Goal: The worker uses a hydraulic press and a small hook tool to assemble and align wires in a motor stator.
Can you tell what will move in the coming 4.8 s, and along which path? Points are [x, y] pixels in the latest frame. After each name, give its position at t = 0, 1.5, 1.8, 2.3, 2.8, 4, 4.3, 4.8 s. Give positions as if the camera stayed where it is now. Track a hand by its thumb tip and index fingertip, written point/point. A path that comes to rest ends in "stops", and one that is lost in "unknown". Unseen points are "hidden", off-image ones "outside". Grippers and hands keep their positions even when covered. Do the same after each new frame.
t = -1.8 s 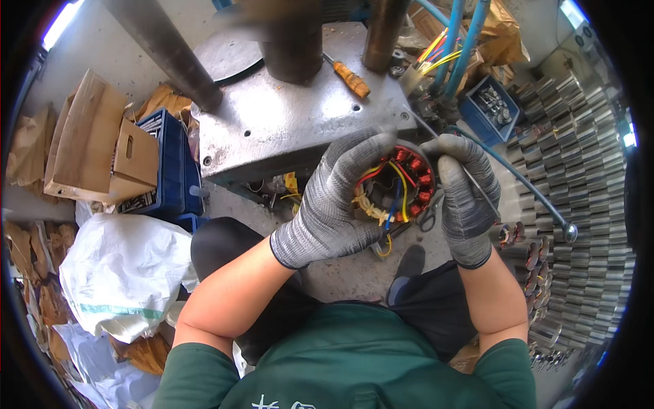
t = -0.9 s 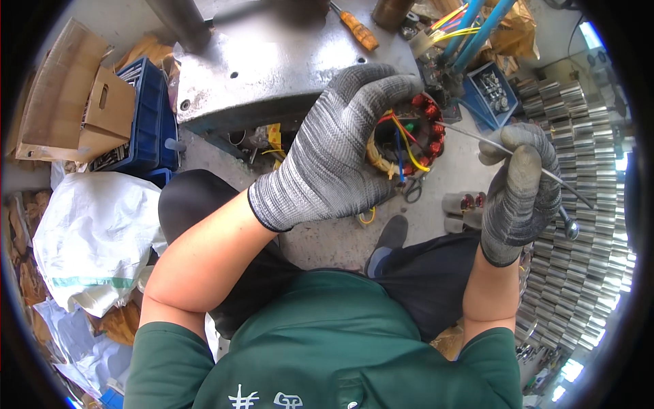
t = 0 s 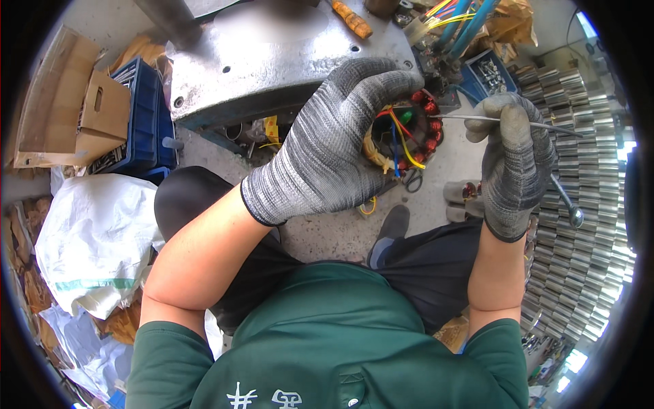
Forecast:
motor stator with red windings and colored wires: [405, 131] [383, 109] [387, 113] [389, 121] [388, 116] [398, 120] [398, 122] [408, 125]
thin metal hook tool: [506, 121] [514, 165] [501, 170] [503, 159] [498, 139] [494, 168] [483, 167] [470, 189]
left hand: [396, 159]/[414, 79] [379, 145]/[381, 51] [385, 155]/[390, 60] [385, 156]/[401, 65] [375, 147]/[394, 62] [383, 152]/[412, 73] [383, 149]/[414, 69] [392, 140]/[421, 77]
right hand: [515, 114]/[491, 100] [501, 155]/[493, 138] [474, 157]/[478, 138] [476, 144]/[471, 134] [502, 131]/[476, 121] [466, 152]/[464, 141] [462, 153]/[458, 136] [435, 162]/[437, 144]

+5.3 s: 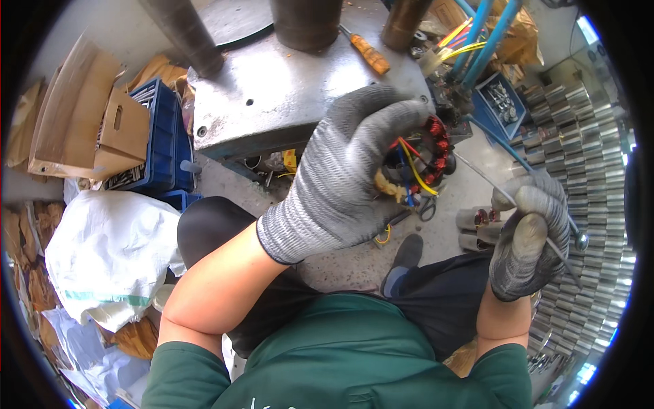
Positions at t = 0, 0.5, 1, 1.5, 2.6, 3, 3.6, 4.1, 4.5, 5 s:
motor stator with red windings and colored wires: [417, 158] [417, 165] [407, 165] [409, 168] [425, 173] [437, 176] [438, 180] [431, 181] [423, 177] [407, 159]
thin metal hook tool: [516, 204] [536, 199] [492, 193] [484, 188] [532, 179] [503, 250] [485, 251] [467, 257] [547, 232] [536, 187]
left hand: [405, 187]/[422, 109] [410, 202]/[422, 115] [407, 204]/[417, 116] [403, 208]/[411, 112] [408, 197]/[445, 141] [409, 198]/[459, 157] [413, 207]/[459, 173] [414, 206]/[454, 162] [405, 204]/[436, 144] [410, 251]/[367, 75]
right hand: [521, 221]/[511, 190] [540, 200]/[523, 176] [461, 175]/[455, 150] [451, 169]/[440, 147] [531, 183]/[518, 167] [461, 238]/[462, 217] [442, 235]/[442, 214] [428, 237]/[431, 215] [543, 236]/[526, 208] [545, 203]/[532, 171]

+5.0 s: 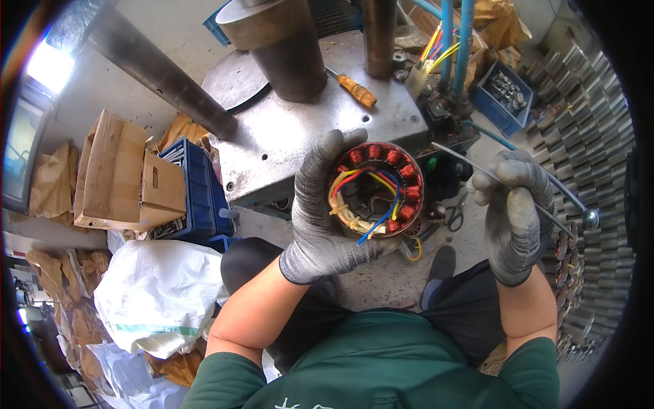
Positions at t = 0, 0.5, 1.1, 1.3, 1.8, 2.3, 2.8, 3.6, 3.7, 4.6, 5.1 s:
motor stator with red windings and colored wires: [375, 190] [340, 149] [307, 141] [306, 139] [316, 140] [315, 136] [299, 130] outside outside outside outside
thin metal hook tool: [506, 184] [483, 172] [430, 153] [395, 150] hidden hidden hidden hidden hidden hidden hidden
blue press lever with metal ball knob: [538, 168] [538, 168] [538, 168] [538, 168] [538, 168] [538, 168] [527, 152] [509, 108] [509, 109] [527, 116] [538, 121]
left hand: [397, 264]/[329, 132] [281, 148]/[352, 131] [257, 144]/[329, 120] [258, 142]/[328, 119] [264, 143]/[332, 119] [254, 142]/[331, 117] [248, 139]/[308, 109] outside outside outside outside
right hand: [519, 197]/[499, 169] [490, 178]/[471, 156] [414, 154]/[412, 145] [395, 149]/[392, 142] [379, 139]/[376, 125] [431, 147]/[430, 122] [587, 183]/[593, 166] [561, 73]/[568, 59] [560, 73]/[566, 58] [570, 78]/[571, 66] [577, 80]/[574, 70]

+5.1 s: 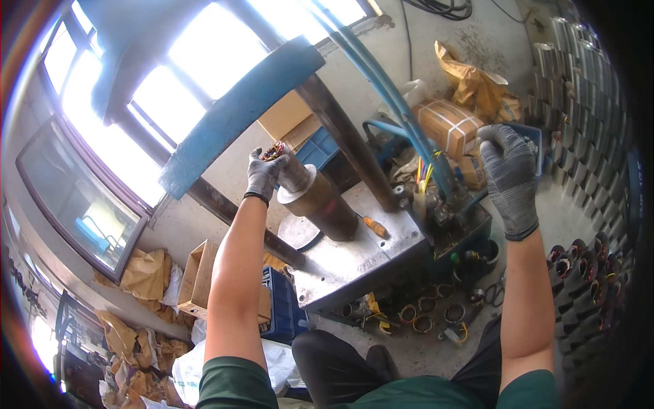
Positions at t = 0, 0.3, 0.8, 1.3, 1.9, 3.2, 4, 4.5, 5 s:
shiny steel cylindrical sleeve: hidden hidden hidden hidden hidden [270, 335] [258, 200] [249, 135] [257, 142]
blue press lever with metal ball knob: [477, 197] [480, 199] [476, 200] [459, 232] [457, 240] [470, 238] [468, 192] [470, 198] [476, 200]
left hand: [289, 155]/[262, 148] [286, 158]/[273, 152] [286, 160]/[270, 152] [267, 255]/[264, 242] [370, 393]/[363, 389] [261, 338]/[261, 337] [260, 211]/[255, 194] [274, 141]/[240, 133] [266, 135]/[246, 139]
right hand: [487, 141]/[483, 134] [488, 141]/[484, 135] [485, 142]/[481, 135] [509, 181]/[499, 167] [531, 208]/[522, 194] [520, 182]/[511, 168] [484, 118]/[481, 106] [479, 128]/[475, 118] [475, 147]/[471, 137]

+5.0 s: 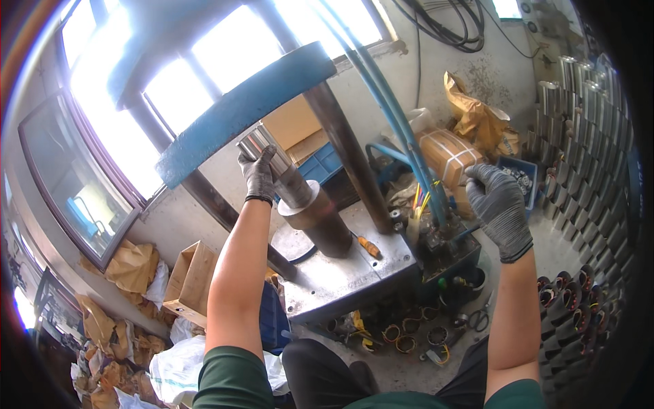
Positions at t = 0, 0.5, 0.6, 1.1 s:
blue press lever with metal ball knob: [470, 229] [468, 237] [466, 240] [480, 274]
left hand: [274, 146]/[253, 146] [283, 154]/[257, 152] [291, 166]/[264, 162] [305, 170]/[282, 166]
right hand: [473, 180]/[470, 171] [480, 204]/[475, 191] [486, 214]/[477, 201] [500, 324]/[503, 323]

